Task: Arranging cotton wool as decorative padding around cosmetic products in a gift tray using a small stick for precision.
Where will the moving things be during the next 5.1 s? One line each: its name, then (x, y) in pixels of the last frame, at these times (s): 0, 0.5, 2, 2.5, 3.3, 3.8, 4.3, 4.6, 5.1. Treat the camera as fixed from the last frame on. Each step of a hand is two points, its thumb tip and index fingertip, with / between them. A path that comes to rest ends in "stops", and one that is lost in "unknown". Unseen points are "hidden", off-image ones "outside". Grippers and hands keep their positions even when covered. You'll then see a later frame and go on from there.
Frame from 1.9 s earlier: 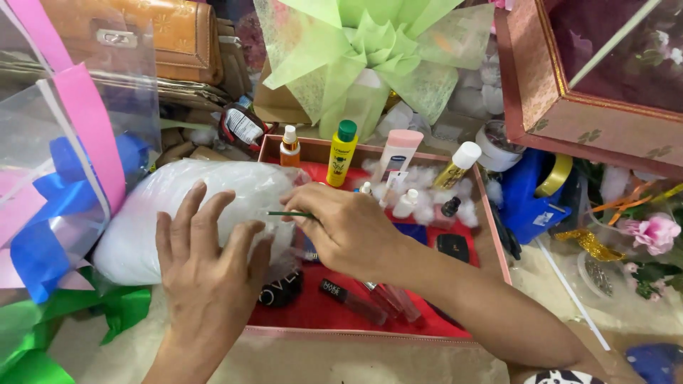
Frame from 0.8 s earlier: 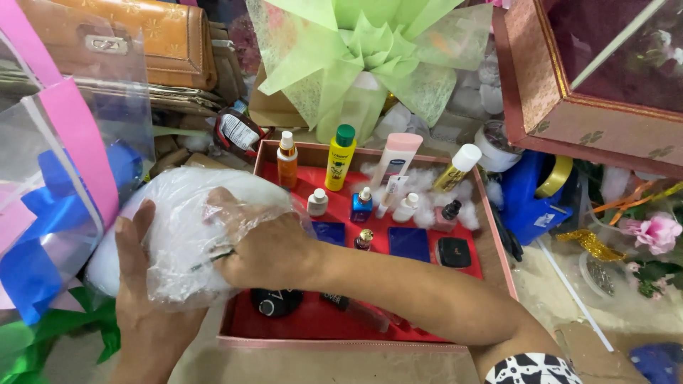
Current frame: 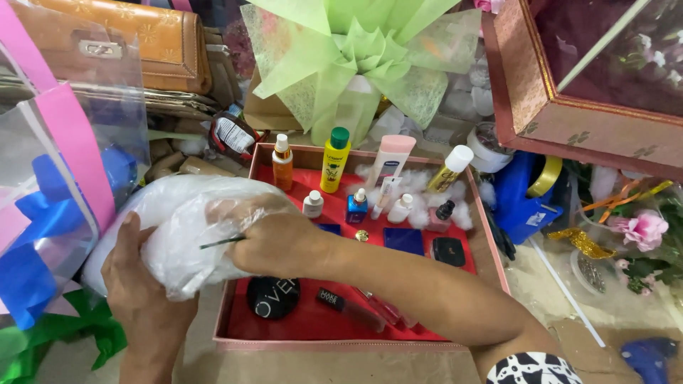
clear plastic bag of cotton wool: (187, 233) (192, 232) (198, 249) (169, 223) (164, 193) (180, 211) stops
thin green stick: (226, 242) hidden (501, 147) (472, 137) (430, 152) (432, 159) hidden hidden hidden
tuft of white cotton wool: hidden hidden (449, 171) (424, 158) (396, 173) (391, 172) (370, 180) (374, 163) (361, 155)
left hand: (192, 251)/(133, 224) (196, 253)/(162, 224) (198, 341)/(151, 269) (286, 220)/(272, 174) (278, 131)/(274, 118) (352, 184)/(334, 142) (370, 177)/(361, 161) (369, 169)/(360, 150) (328, 154)/(332, 133)
right hand: (235, 245)/(214, 232) (224, 272)/(206, 224) (445, 155)/(448, 146) (422, 142)/(421, 121) (396, 157)/(388, 140) (390, 163)/(378, 132) (401, 158)/(389, 127) (388, 169)/(381, 158) (401, 161)/(395, 165)

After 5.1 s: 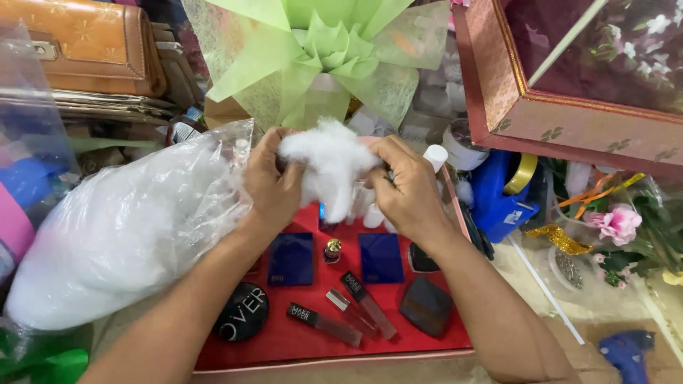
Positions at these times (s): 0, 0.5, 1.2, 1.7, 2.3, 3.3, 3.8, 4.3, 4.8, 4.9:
thin green stick: hidden hidden (447, 139) (370, 153) (370, 159) (342, 180) (336, 178) (338, 183) (336, 176) (337, 176)
tuft of white cotton wool: (329, 162) (316, 151) (322, 167) (321, 170) (324, 177) (313, 169) (310, 165) (298, 156) (287, 151) (279, 148)
left hand: (296, 161)/(298, 138) (296, 155)/(282, 134) (304, 164)/(310, 142) (300, 164)/(308, 143) (302, 168)/(312, 160) (296, 168)/(301, 148) (291, 167)/(297, 147) (284, 156)/(283, 132) (273, 154)/(270, 135) (266, 147)/(262, 130)
right hand: (370, 168)/(363, 173) (386, 144)/(393, 127) (474, 125)/(452, 127) (399, 132)/(392, 131) (402, 136)/(380, 153) (345, 165)/(351, 179) (349, 159)/(344, 173) (344, 162)/(342, 173) (341, 170)/(341, 171) (339, 171)/(339, 173)

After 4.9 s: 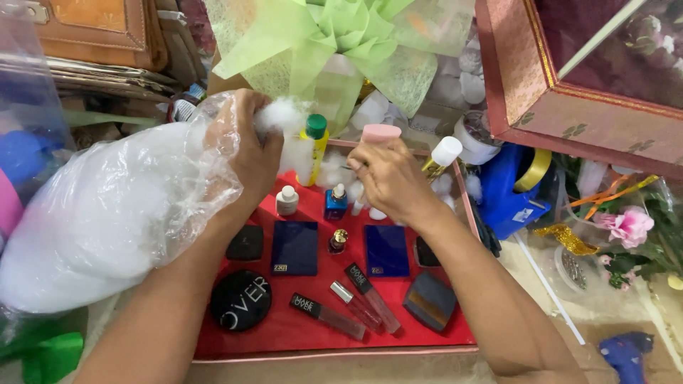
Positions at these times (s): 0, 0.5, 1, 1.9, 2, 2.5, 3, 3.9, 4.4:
thin green stick: (349, 166) (339, 165) (316, 172) (342, 175) (321, 185) (329, 180) (337, 176) (314, 163) (300, 155)
tuft of white cotton wool: (288, 133) (289, 149) (299, 156) (298, 171) (298, 170) (297, 170) (298, 172) (293, 163) (303, 173)
left hand: (275, 132)/(272, 113) (277, 139)/(265, 112) (293, 146)/(284, 134) (279, 160)/(278, 142) (276, 159)/(277, 142) (283, 158)/(277, 135) (284, 135)/(287, 160) (285, 146)/(290, 143) (286, 171)/(282, 173)
right hand: (352, 161)/(352, 163) (389, 172)/(365, 171) (323, 178)/(318, 180) (368, 163)/(352, 172) (345, 172)/(336, 181) (339, 166)/(339, 175) (348, 163)/(347, 171) (300, 175)/(300, 177) (309, 131)/(314, 149)

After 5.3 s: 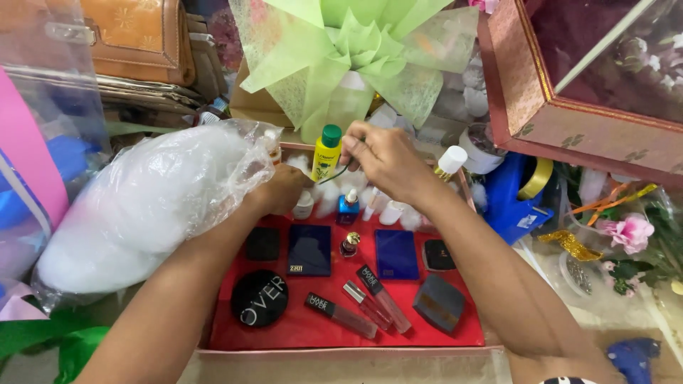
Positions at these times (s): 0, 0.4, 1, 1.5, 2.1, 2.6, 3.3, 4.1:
thin green stick: (336, 174) (342, 151) (348, 124) (344, 123) (339, 121) (350, 143) (348, 142) (343, 151)
left hand: (294, 192)/(307, 188) (297, 193)/(314, 190) (296, 192)/(309, 194) (299, 187)/(303, 192) (293, 195)/(287, 188) (286, 195)/(284, 184) (284, 198)/(283, 186) (296, 195)/(309, 189)
right hand: (344, 135)/(342, 157) (341, 145)/(343, 158) (356, 97)/(347, 112) (317, 118)/(317, 125) (332, 97)/(329, 111) (342, 115)/(344, 128) (349, 124)/(349, 134) (337, 117)/(335, 132)

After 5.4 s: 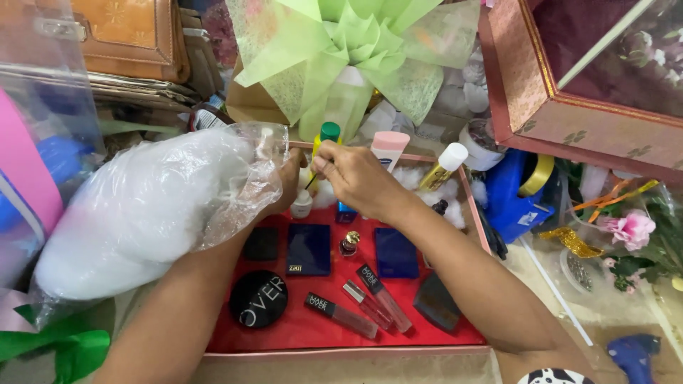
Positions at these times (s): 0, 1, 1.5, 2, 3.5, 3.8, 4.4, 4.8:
thin green stick: (313, 179) (324, 180) hidden hidden (349, 254) (321, 302) (283, 291) (283, 258)
tuft of white cotton wool: (306, 178) (317, 190) (302, 167) (301, 165) (293, 172) stops
left hand: (301, 180)/(312, 178) (316, 174)/(315, 178) (346, 183)/(307, 195) (337, 175)/(303, 207) (373, 285)/(405, 266) (328, 277)/(358, 293) (307, 317)/(349, 304) (167, 363)/(177, 335)
right hand: (315, 158)/(322, 170) (325, 157)/(329, 169) (337, 159)/(338, 171) (338, 152)/(346, 165) (390, 361)/(365, 328) (386, 372)/(363, 325) (308, 378)/(297, 372) (310, 257)/(300, 252)

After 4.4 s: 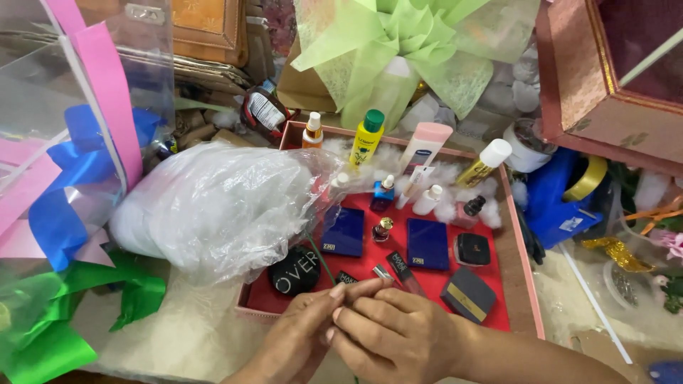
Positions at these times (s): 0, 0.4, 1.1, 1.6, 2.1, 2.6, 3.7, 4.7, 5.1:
clear plastic bag of cotton wool: (219, 211) (219, 211) (221, 196) (218, 188) (221, 173) (207, 161) (160, 155) stops
thin green stick: (323, 263) (330, 229) (250, 172) (209, 143) (290, 117) (395, 80) (376, 147) (357, 134) (409, 161)
tuft of white cotton wool: hidden hidden hidden hidden (244, 116) (352, 82) (343, 146) (327, 124) (292, 110)
left hand: (343, 290)/(382, 285) (229, 304)/(236, 284) (240, 223)/(194, 146) (257, 217)/(151, 122) (201, 187)/(164, 115) (170, 165)/(141, 105) (290, 125)/(294, 116) (314, 114)/(310, 107) (277, 121)/(273, 110)
right hand: (343, 341)/(333, 335) (355, 231)/(345, 226) (276, 176)/(272, 141) (257, 138)/(242, 136) (245, 120)/(235, 108) (356, 82)/(353, 73) (364, 161)/(359, 141) (360, 149)/(346, 108) (410, 182)/(395, 146)

